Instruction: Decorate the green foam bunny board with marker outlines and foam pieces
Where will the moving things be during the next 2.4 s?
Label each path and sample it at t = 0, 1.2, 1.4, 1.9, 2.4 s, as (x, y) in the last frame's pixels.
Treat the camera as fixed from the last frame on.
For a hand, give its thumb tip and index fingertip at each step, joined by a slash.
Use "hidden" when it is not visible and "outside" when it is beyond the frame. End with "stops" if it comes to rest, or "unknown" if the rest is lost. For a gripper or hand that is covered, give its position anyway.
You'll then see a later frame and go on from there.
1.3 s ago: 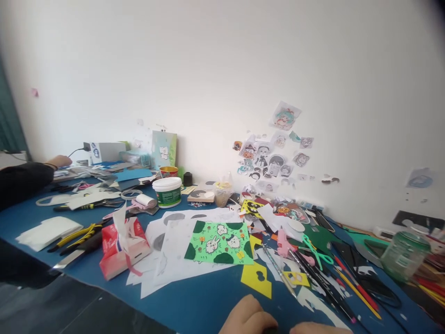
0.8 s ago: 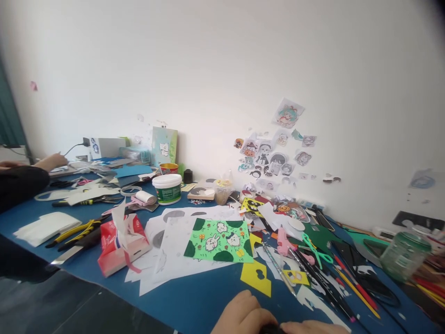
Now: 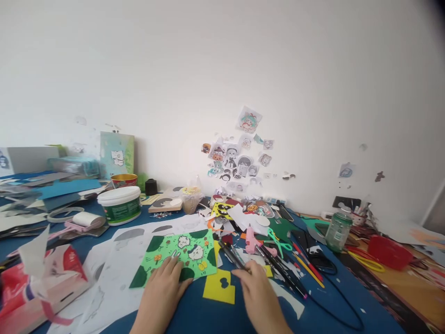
green foam bunny board: (177, 257) (172, 262) (173, 263) (163, 252) (152, 239)
yellow foam scrap with cut-out hole: (219, 288) (269, 221) stops
left hand: (187, 277)/(183, 264) (178, 279)/(187, 255) (178, 282)/(185, 253) unknown
right hand: (245, 277)/(231, 273) (275, 222)/(279, 224) (269, 222)/(270, 220) (236, 269)/(229, 255) (207, 247)/(206, 233)

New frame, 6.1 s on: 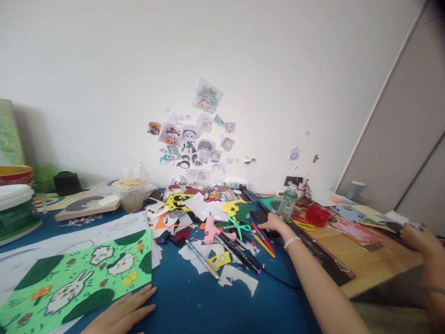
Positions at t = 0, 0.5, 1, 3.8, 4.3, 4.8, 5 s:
green foam bunny board: (85, 280) (85, 280) (85, 280) (85, 280) (85, 280) (71, 288) (75, 289)
right hand: (258, 226)/(266, 219) (258, 225)/(265, 221) (258, 225)/(268, 216) (230, 270)/(227, 266) (237, 264)/(230, 266) (234, 268)/(229, 268) (226, 269)/(221, 268)

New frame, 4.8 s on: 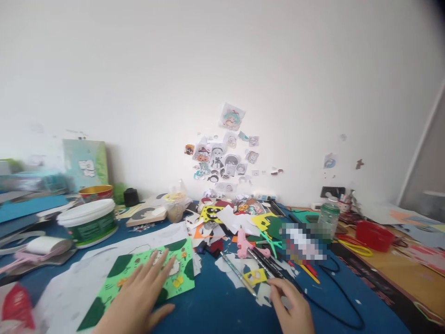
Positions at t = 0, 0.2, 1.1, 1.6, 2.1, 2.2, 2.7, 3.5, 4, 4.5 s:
green foam bunny board: (145, 278) (145, 280) (130, 271) (105, 240) (122, 267) (139, 263) (115, 241) (108, 267) (97, 243) (56, 253)
stack of white printed template sheets: (80, 283) (80, 283) (80, 283) (125, 239) (148, 264) (146, 276) (129, 240) (145, 252) (121, 237) (97, 241)
left hand: (162, 305)/(165, 262) (159, 300)/(158, 266) (143, 283)/(160, 264) (110, 271)/(97, 251) (132, 285)/(156, 269) (144, 288)/(163, 274) (120, 274)/(131, 259) (136, 275)/(142, 260) (109, 275)/(114, 264) (86, 279)/(89, 265)
right hand: (272, 284)/(266, 284) (263, 284)/(258, 283) (179, 253)/(183, 253) (183, 281)/(178, 256) (182, 271)/(178, 264) (182, 270)/(176, 258) (182, 266)/(186, 233) (181, 267)/(174, 269) (174, 277)/(170, 251) (175, 264)/(179, 269)

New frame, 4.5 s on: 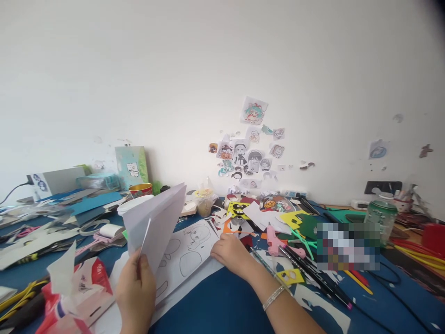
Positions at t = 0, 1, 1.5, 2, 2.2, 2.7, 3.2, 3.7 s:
green foam bunny board: (126, 235) (173, 230) (145, 229) (112, 241) (127, 237) (159, 228) (163, 250) hidden
stack of white printed template sheets: (156, 227) (192, 232) (171, 224) (148, 225) (144, 226) (180, 225) (195, 237) (170, 225)
left hand: (144, 258)/(145, 247) (170, 260)/(175, 246) (158, 255)/(160, 241) (139, 261)/(134, 247) (137, 261)/(131, 248) (160, 260)/(165, 243) (173, 262)/(182, 247) (161, 257)/(163, 243)
right hand: (210, 254)/(213, 258) (218, 231)/(218, 237) (216, 237)/(212, 225) (223, 238)/(221, 242) (225, 238)/(221, 231) (208, 263)/(206, 259) (206, 238)/(204, 227) (214, 266)/(211, 257)

